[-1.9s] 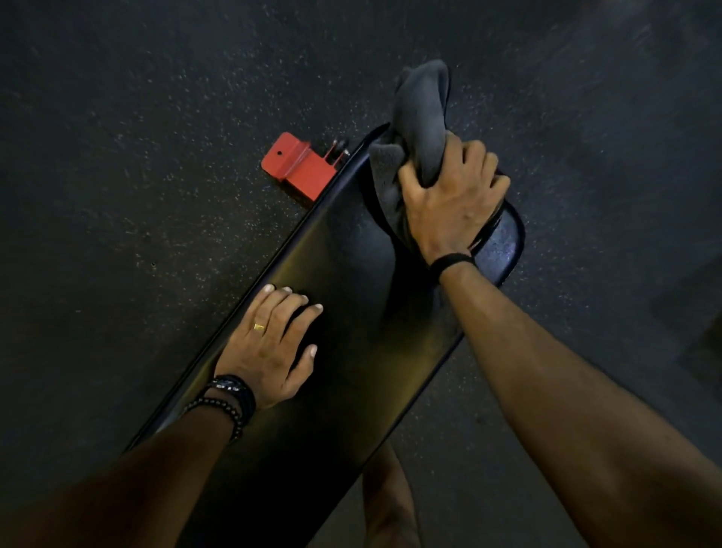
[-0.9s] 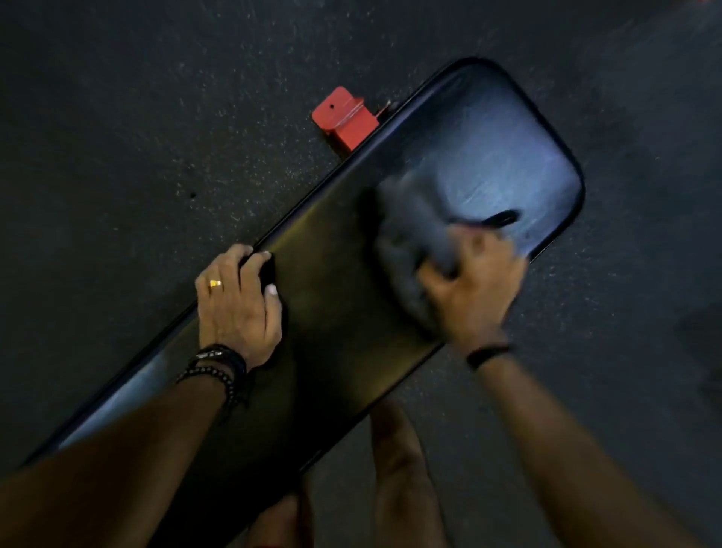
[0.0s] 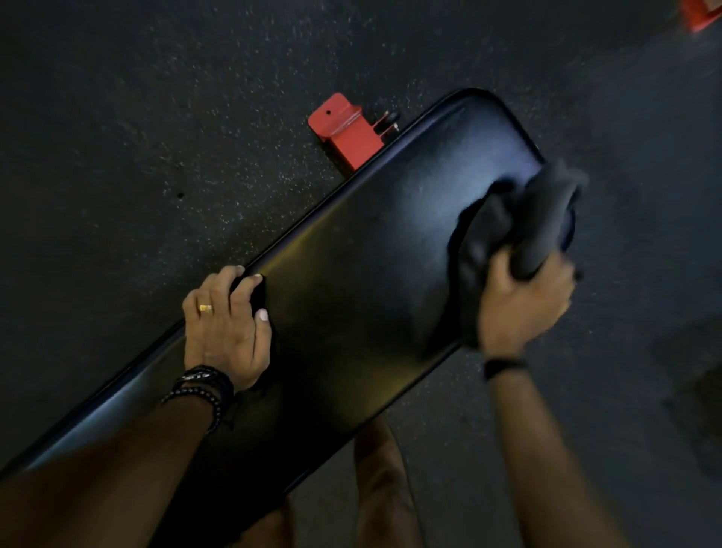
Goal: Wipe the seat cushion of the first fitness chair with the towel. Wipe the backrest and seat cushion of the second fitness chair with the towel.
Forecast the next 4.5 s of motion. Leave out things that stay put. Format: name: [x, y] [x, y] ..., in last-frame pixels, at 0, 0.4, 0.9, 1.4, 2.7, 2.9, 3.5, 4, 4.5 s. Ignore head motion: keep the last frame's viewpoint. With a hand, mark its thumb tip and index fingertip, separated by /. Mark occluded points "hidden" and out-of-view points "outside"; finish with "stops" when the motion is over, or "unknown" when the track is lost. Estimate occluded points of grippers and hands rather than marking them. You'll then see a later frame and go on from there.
grey towel with pink trim: [517, 235] [458, 186] [446, 199] [414, 256] [299, 302] [265, 394] outside hidden hidden
left hand: [263, 309]/[249, 277] [263, 311]/[250, 277] [262, 313]/[250, 279] [258, 318]/[254, 285] [43, 485]/[32, 456] [82, 502]/[84, 467] outside unknown
right hand: [504, 251]/[537, 246] [440, 193]/[487, 190] [435, 217]/[473, 208] [407, 277]/[440, 254] [280, 331]/[323, 306] [243, 417]/[297, 387] outside unknown

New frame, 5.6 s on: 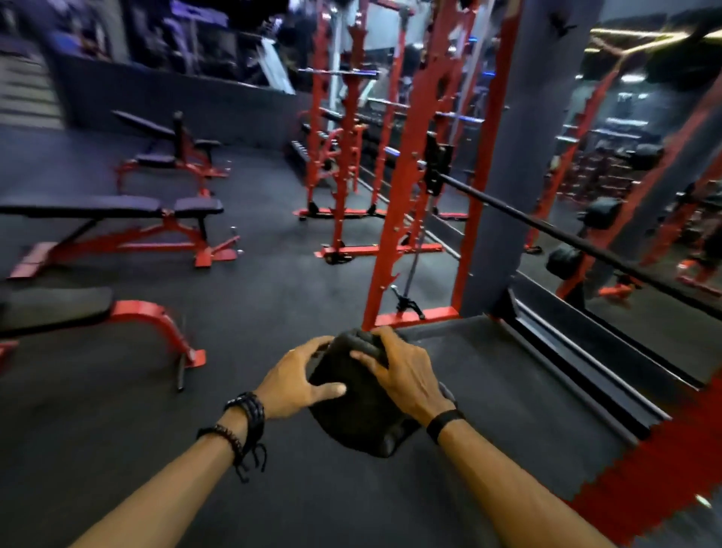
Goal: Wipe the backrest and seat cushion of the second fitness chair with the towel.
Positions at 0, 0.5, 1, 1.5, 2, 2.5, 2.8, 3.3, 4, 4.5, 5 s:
grey towel with pink trim: [361, 398] [289, 271] [267, 205] [211, 169] [145, 163] [82, 154] [45, 150] outside outside outside outside
left hand: [350, 388]/[340, 341] [298, 256]/[290, 260] [240, 190]/[237, 204] [201, 178]/[184, 185] [139, 170]/[118, 181] [78, 166]/[52, 177] [49, 164]/[18, 177] outside outside outside outside
right hand: [354, 351]/[368, 342] [300, 249]/[314, 270] [268, 193]/[273, 189] [214, 173]/[213, 166] [150, 163]/[145, 159] [90, 154]/[80, 152] [48, 144]/[35, 144] outside outside outside outside

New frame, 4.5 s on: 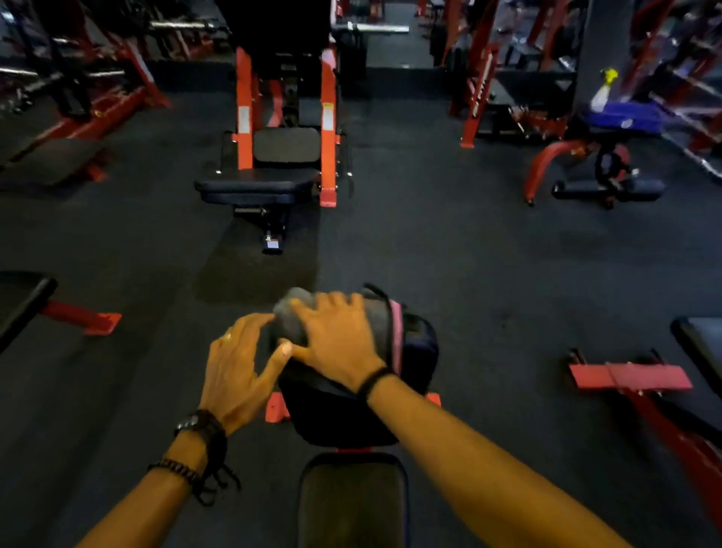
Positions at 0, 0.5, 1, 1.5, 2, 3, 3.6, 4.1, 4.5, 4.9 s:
grey towel with pink trim: [350, 328] [413, 356] [414, 384] [414, 393] [407, 421] [429, 406] [401, 338] [305, 330] [304, 343] [290, 393]
left hand: [286, 341]/[275, 319] [401, 326]/[401, 290] [418, 351]/[433, 315] [417, 351]/[427, 318] [415, 357]/[424, 317] [416, 351]/[429, 316] [380, 284]/[363, 243] [242, 337]/[224, 293] [236, 379]/[222, 345] [242, 471]/[241, 453]
right hand: [282, 343]/[300, 308] [453, 331]/[444, 340] [447, 358]/[428, 357] [438, 367]/[427, 378] [439, 393]/[419, 410] [429, 395]/[425, 409] [365, 355]/[389, 313] [263, 400]/[246, 350] [303, 376]/[279, 335] [277, 430]/[271, 414]

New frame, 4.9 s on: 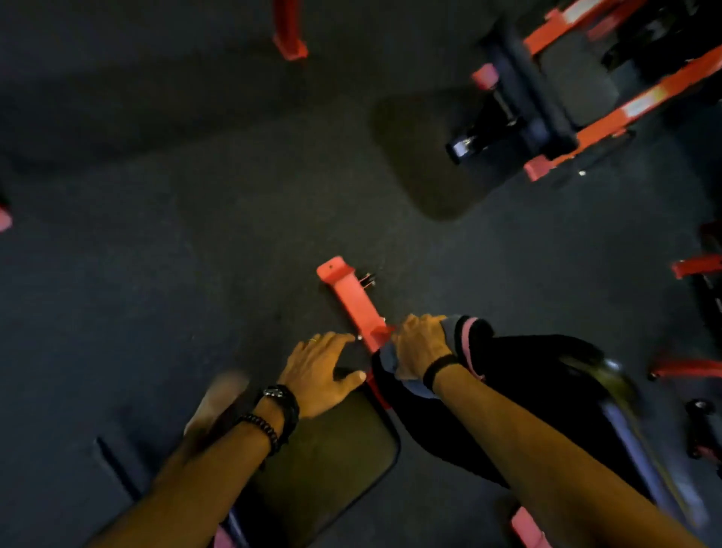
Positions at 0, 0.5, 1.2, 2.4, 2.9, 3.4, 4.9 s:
grey towel with pink trim: [440, 348] [417, 354] [398, 357] [513, 444] [472, 446] [470, 458] [458, 476]
left hand: [363, 372]/[351, 333] [326, 402]/[323, 371] [325, 390]/[327, 355] outside [668, 540]/[702, 536] outside [615, 530]/[636, 535]
right hand: [400, 361]/[399, 334] [384, 367]/[386, 341] [365, 371]/[370, 353] [563, 512]/[497, 452] [510, 488]/[474, 453] [502, 508]/[476, 484] [470, 483]/[446, 475]

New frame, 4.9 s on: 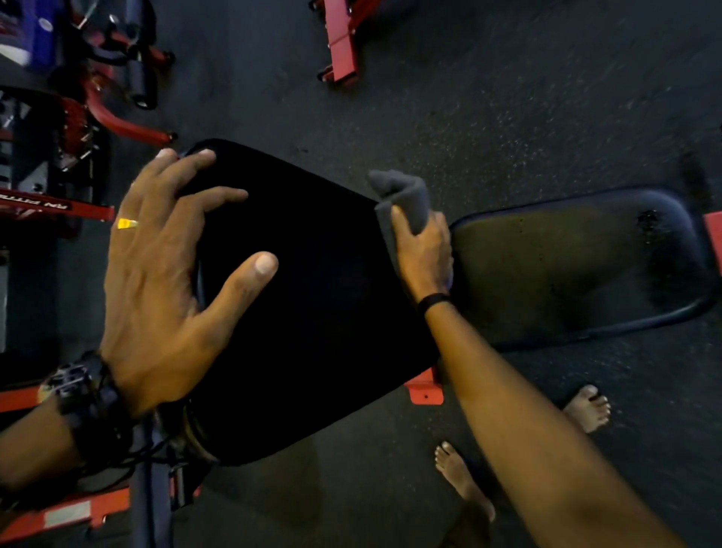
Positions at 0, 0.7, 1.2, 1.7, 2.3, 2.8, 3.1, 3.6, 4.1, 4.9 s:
grey towel with pink trim: [404, 215] [438, 302] [402, 256] [385, 234] [566, 286] [574, 243] [508, 237] [551, 211] [596, 207] [480, 226]
left hand: [265, 247]/[243, 196] [267, 256]/[235, 187] [266, 257]/[228, 180] [251, 248]/[218, 171] [378, 277]/[307, 190] [545, 288]/[499, 285] [514, 300]/[480, 289] [508, 288]/[476, 281] [536, 259]/[501, 251] [532, 258]/[501, 255]
right hand: [396, 210]/[416, 215] [431, 282]/[448, 297] [391, 227]/[412, 250] [368, 199]/[389, 224] [515, 281]/[540, 252] [570, 270]/[562, 201] [498, 264]/[481, 220] [544, 228]/[533, 192] [583, 218]/[572, 192] [483, 229]/[460, 206]

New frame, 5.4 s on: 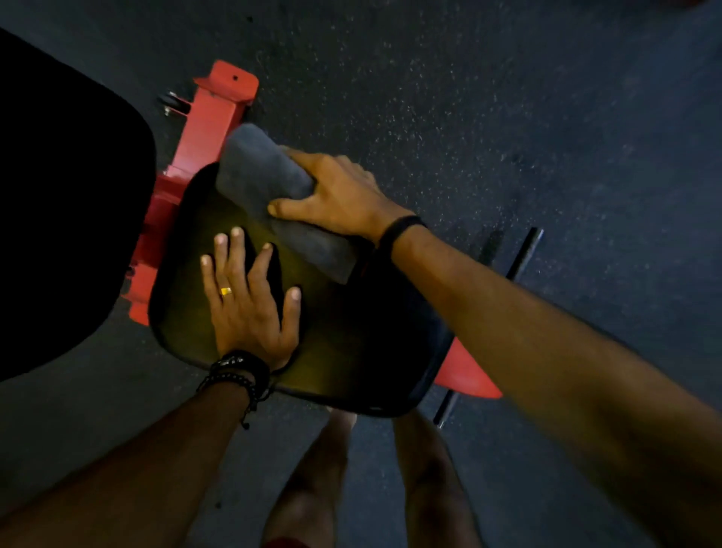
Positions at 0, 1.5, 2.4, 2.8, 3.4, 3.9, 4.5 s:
grey towel with pink trim: [280, 198] [259, 200] [199, 317] [222, 339] [336, 385] [378, 326] [322, 247]
left hand: [292, 279]/[262, 245] [282, 279]/[266, 249] [149, 424]/[151, 404] [114, 432]/[113, 411] [183, 355]/[160, 328] [198, 328]/[171, 295] [180, 326]/[161, 302]
right hand: [272, 203]/[272, 145] [241, 208]/[243, 150] [204, 328]/[173, 285] [230, 398]/[190, 372] [333, 425]/[306, 408] [374, 337]/[374, 290] [304, 264]/[318, 213]

